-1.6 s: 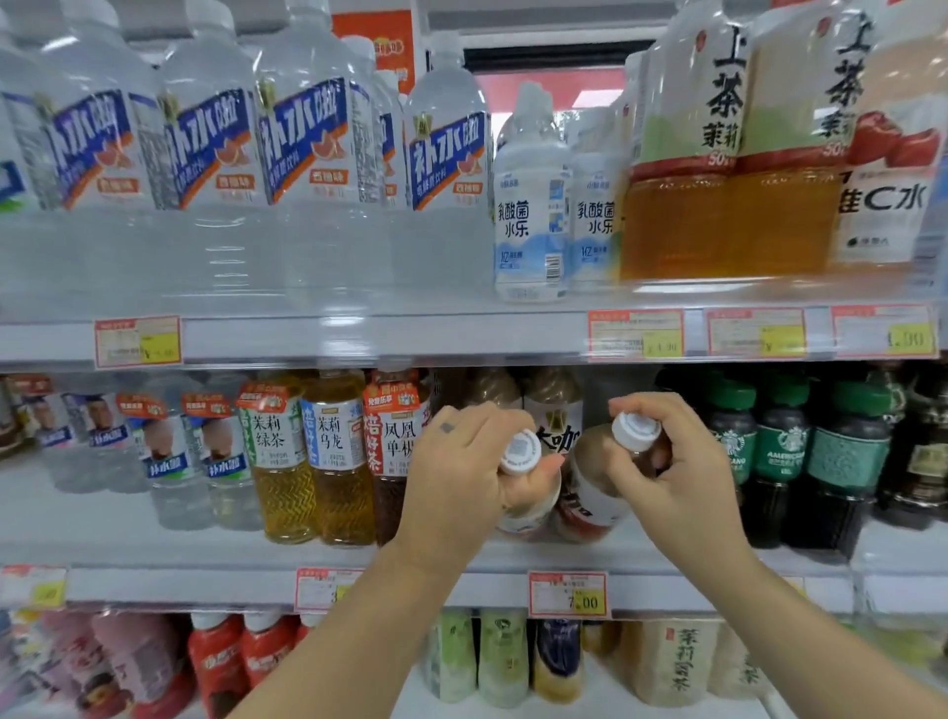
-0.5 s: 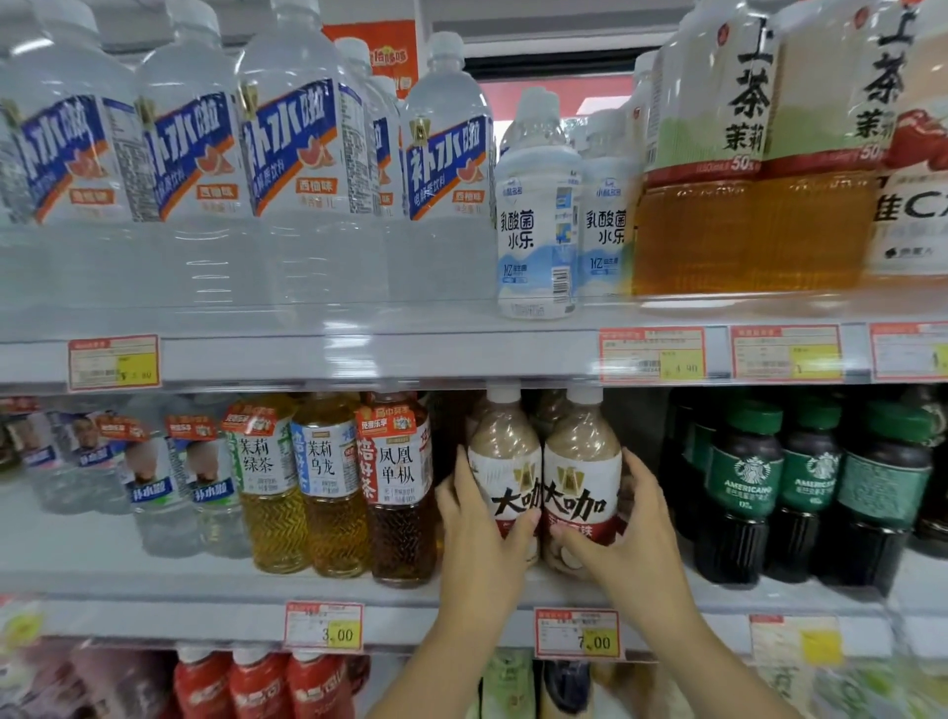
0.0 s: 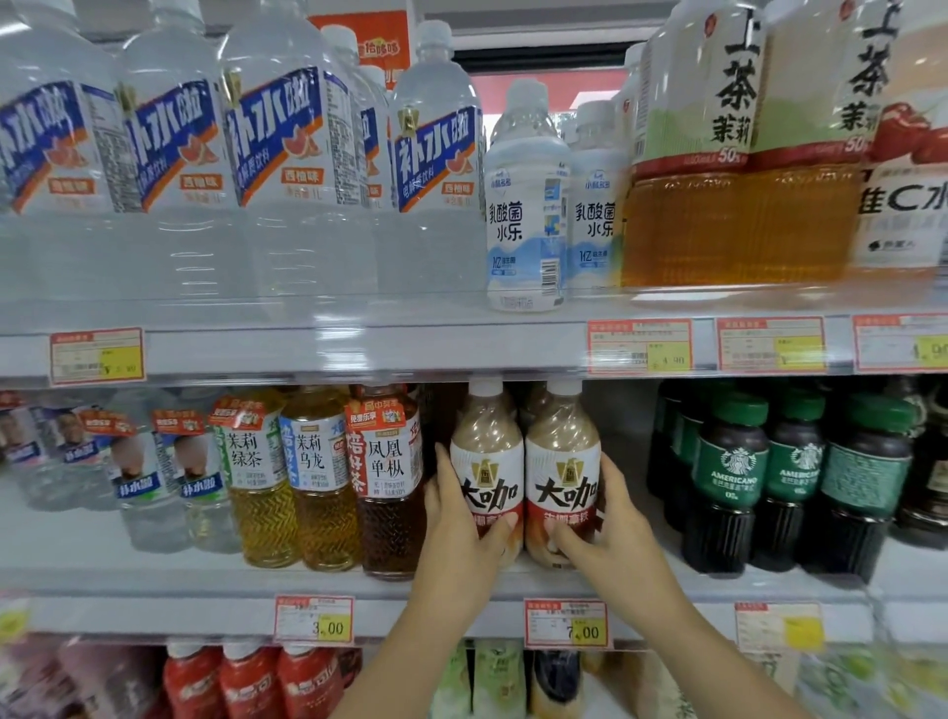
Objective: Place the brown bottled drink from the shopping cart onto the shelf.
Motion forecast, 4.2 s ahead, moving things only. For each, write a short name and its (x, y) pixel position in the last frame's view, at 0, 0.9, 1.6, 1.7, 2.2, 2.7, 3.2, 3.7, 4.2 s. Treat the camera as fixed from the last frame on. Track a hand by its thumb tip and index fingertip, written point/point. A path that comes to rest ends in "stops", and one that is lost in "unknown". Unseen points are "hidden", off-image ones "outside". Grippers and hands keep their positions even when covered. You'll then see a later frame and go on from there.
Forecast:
brown coconut latte bottle with white cap: hidden hidden outside outside outside outside outside outside (575, 682)
brown coconut latte bottle with white cap: hidden hidden outside outside outside outside (812, 635) (673, 517) (632, 475)
left hand: (511, 510)/(439, 430) outside outside outside outside outside (668, 702)/(653, 674) (612, 609)/(588, 592) (569, 546)/(551, 531)
right hand: (547, 522)/(581, 441) outside outside outside outside outside (826, 604)/(848, 580) (688, 479)/(654, 436) (646, 428)/(623, 355)

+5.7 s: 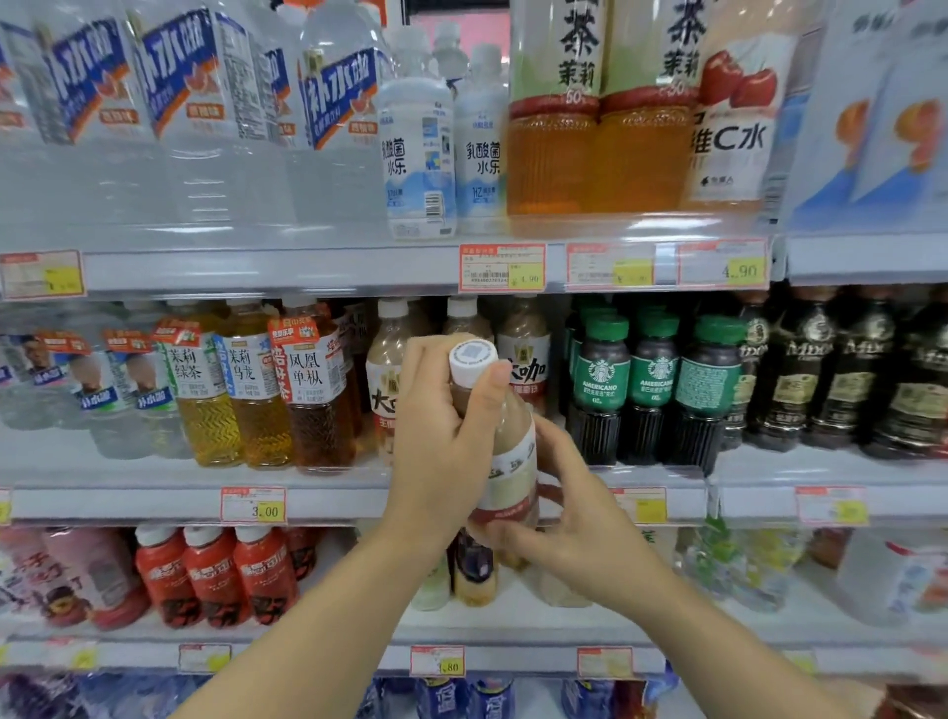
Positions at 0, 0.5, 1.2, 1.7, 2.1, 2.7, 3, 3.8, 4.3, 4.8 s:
brown coconut latte bottle with white cap: (498, 445) (548, 421) (532, 415) (526, 373) (524, 376) (518, 370) (518, 364) (515, 357) hidden hidden
left hand: (499, 357)/(499, 355) (506, 446)/(516, 419) (535, 507)/(496, 418) (432, 467)/(424, 403) (438, 460)/(427, 395) (428, 467)/(420, 402) (428, 464)/(424, 402) (425, 467)/(423, 405) outside outside
right hand: (476, 526)/(500, 413) (510, 490)/(537, 417) (497, 449)/(531, 402) (495, 405)/(544, 344) (499, 400)/(549, 352) (515, 437)/(504, 379) (514, 424)/(501, 378) (524, 417)/(508, 383) outside outside

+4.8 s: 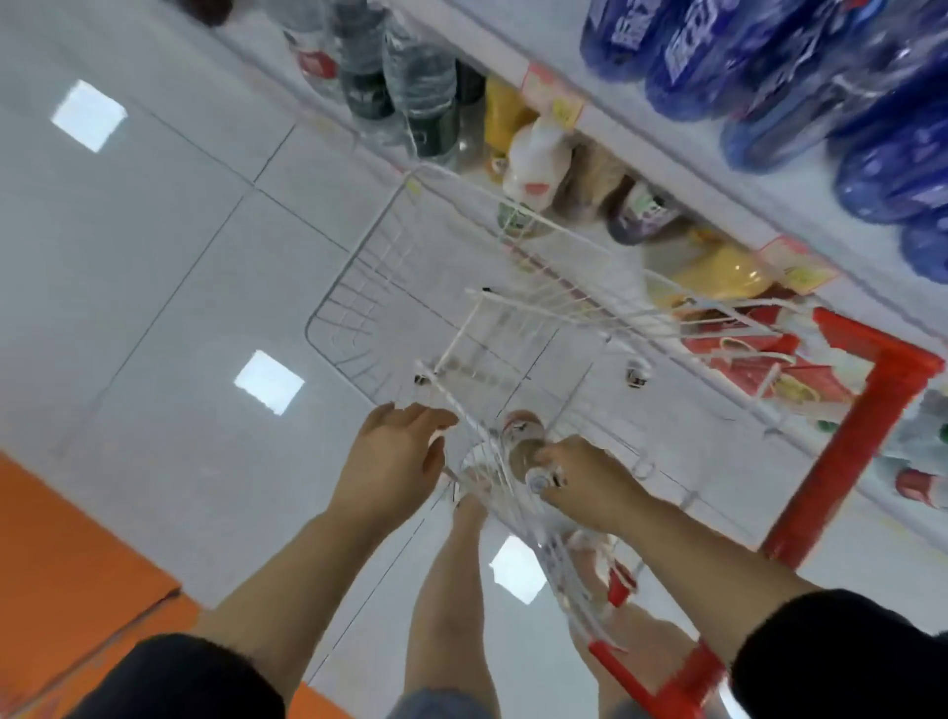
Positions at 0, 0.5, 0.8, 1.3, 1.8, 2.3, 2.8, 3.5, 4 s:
brown coconut latte bottle with white cap: (527, 449) (549, 436) hidden hidden hidden hidden hidden hidden hidden
left hand: (433, 448)/(451, 424) (453, 423)/(469, 399) (731, 378)/(793, 274) unknown
right hand: (540, 483)/(532, 454) (559, 447)/(566, 445) outside unknown

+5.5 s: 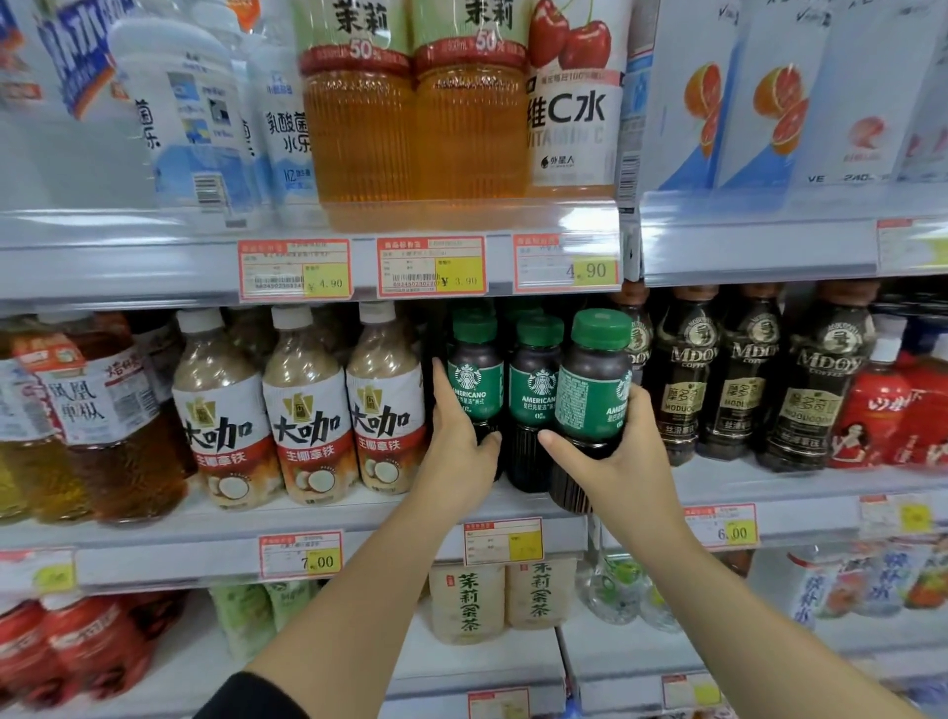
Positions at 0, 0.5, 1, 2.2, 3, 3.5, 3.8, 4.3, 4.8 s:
Starbucks Americano bottle with green cap: (533, 400) (533, 400) (533, 400) (472, 400) stops
Starbucks Americano bottle with green cap: (591, 408) (593, 406) (621, 419) (537, 401) (532, 393) stops
left hand: (499, 431)/(440, 348) (489, 416)/(439, 342) (491, 428)/(457, 362) (487, 440)/(457, 387) (490, 432)/(459, 361) (488, 427)/(454, 359) (504, 449)/(455, 369) (502, 492)/(505, 422) (648, 545)/(672, 517)
right hand: (542, 436)/(587, 383) (540, 431)/(585, 379) (555, 447)/(613, 390) (525, 438)/(544, 364) (512, 426)/(532, 361) (511, 422)/(529, 356) (510, 439)/(538, 363) (537, 446)/(562, 372) (813, 480)/(797, 449)

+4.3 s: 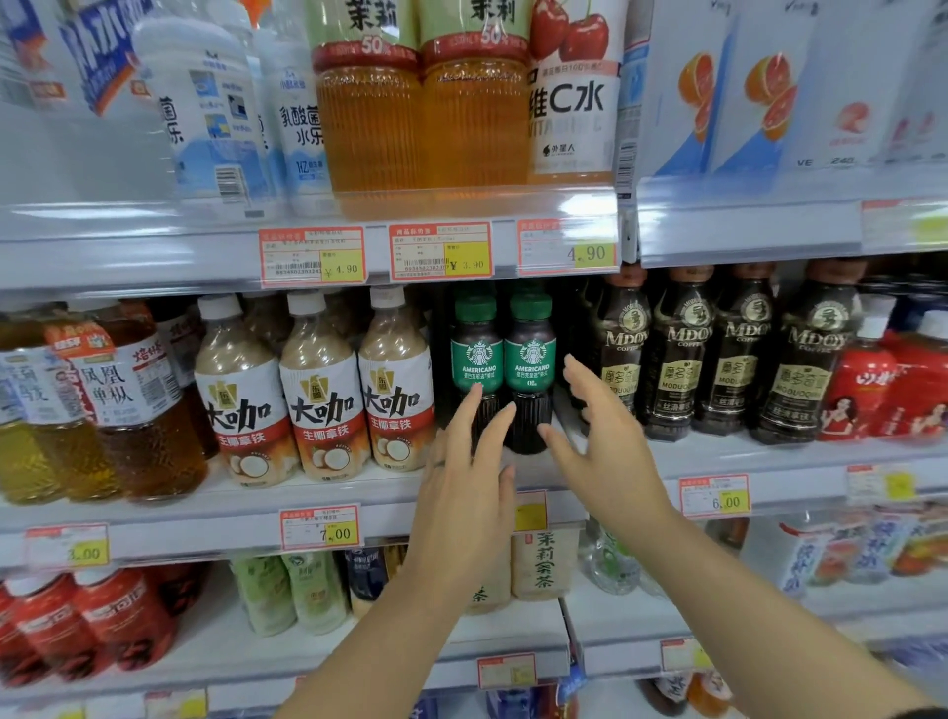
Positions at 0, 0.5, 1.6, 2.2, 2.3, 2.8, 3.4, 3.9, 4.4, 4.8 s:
dark Mdoy coffee bottle with brown cap: (806, 353) (806, 353) (835, 355) (811, 354) (804, 352) (810, 346) (796, 341) (844, 365) (806, 374) (808, 372)
dark Mdoy coffee bottle with brown cap: (735, 350) (735, 350) (739, 354) (728, 356) (727, 356) (733, 353) (730, 344) (730, 344) (735, 315) (723, 316)
dark Mdoy coffee bottle with brown cap: (677, 353) (677, 353) (690, 319) (683, 319) (684, 318) (702, 316) (721, 287) stops
left hand: (508, 465)/(510, 399) (644, 505)/(667, 480) (748, 385)/(754, 288) (733, 384)/(737, 293) (734, 382)/(741, 291) (738, 377)/(745, 295) (718, 403)/(721, 319) (855, 400)/(813, 323) (822, 404)/(800, 343) (834, 403)/(792, 339)
right hand: (540, 421)/(563, 352) (796, 443)/(782, 416) (814, 353)/(816, 275) (800, 346)/(797, 272) (795, 345)/(791, 273) (804, 335)/(811, 268) (791, 330)/(779, 300) (858, 407)/(825, 313) (729, 339)/(733, 293) (724, 337)/(721, 292)

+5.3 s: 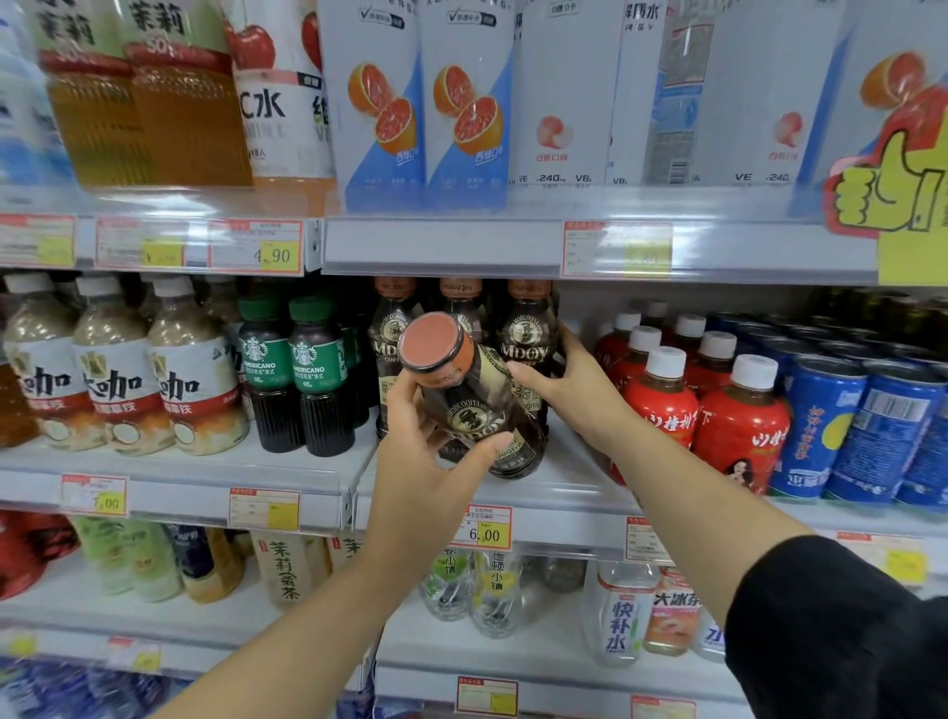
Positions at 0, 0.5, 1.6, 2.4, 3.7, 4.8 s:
dark Mdoy coffee bottle with brown cap: (474, 397) (474, 393) (484, 388) (603, 388) (580, 377) (573, 370)
dark Mdoy coffee bottle with brown cap: (529, 341) (524, 350) (525, 354) (518, 362) stops
left hand: (511, 436)/(451, 357) (511, 429)/(452, 351) (519, 431)/(468, 353) (623, 427)/(588, 329) (445, 420)/(414, 343) (406, 431)/(392, 353)
right hand: (503, 364)/(525, 319) (548, 285)/(557, 298) (551, 287)/(547, 291) (580, 399)/(594, 329) (542, 430)/(563, 382) (536, 420)/(565, 342)

